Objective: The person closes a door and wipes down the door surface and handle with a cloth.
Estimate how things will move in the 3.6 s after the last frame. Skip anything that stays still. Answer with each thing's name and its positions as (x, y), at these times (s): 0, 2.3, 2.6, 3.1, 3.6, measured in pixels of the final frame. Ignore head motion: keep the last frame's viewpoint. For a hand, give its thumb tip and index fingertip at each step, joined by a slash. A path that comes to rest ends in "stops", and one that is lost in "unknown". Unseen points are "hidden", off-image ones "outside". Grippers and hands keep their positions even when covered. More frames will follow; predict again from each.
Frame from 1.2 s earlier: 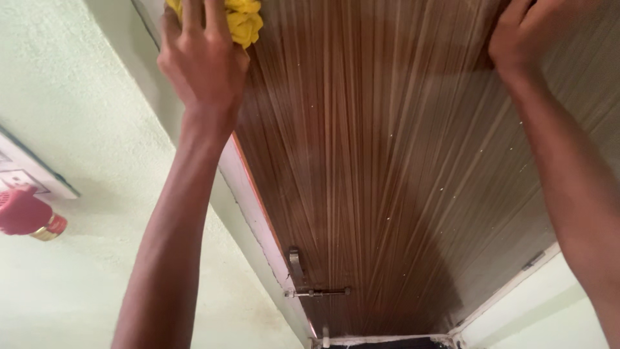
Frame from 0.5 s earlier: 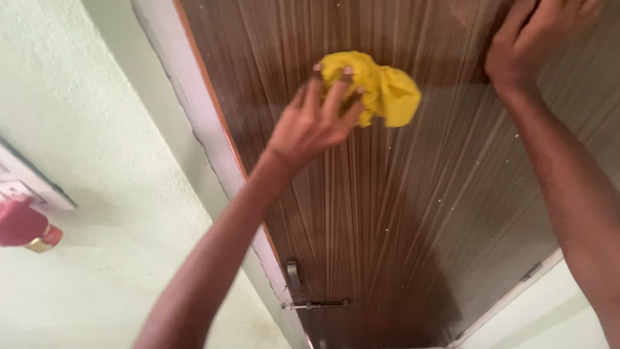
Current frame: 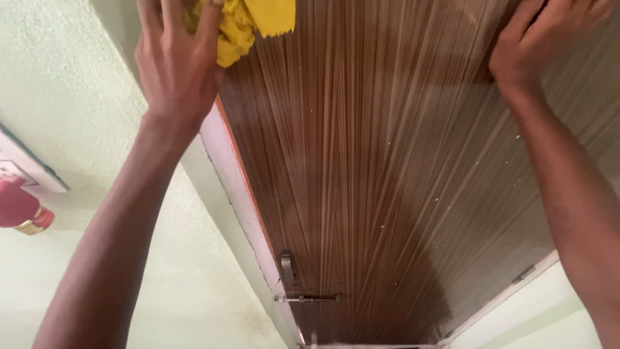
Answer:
yellow cloth: (240, 23) hidden (213, 56) hidden hidden
left hand: (198, 50)/(207, 8) outside (216, 90)/(210, 69) unknown

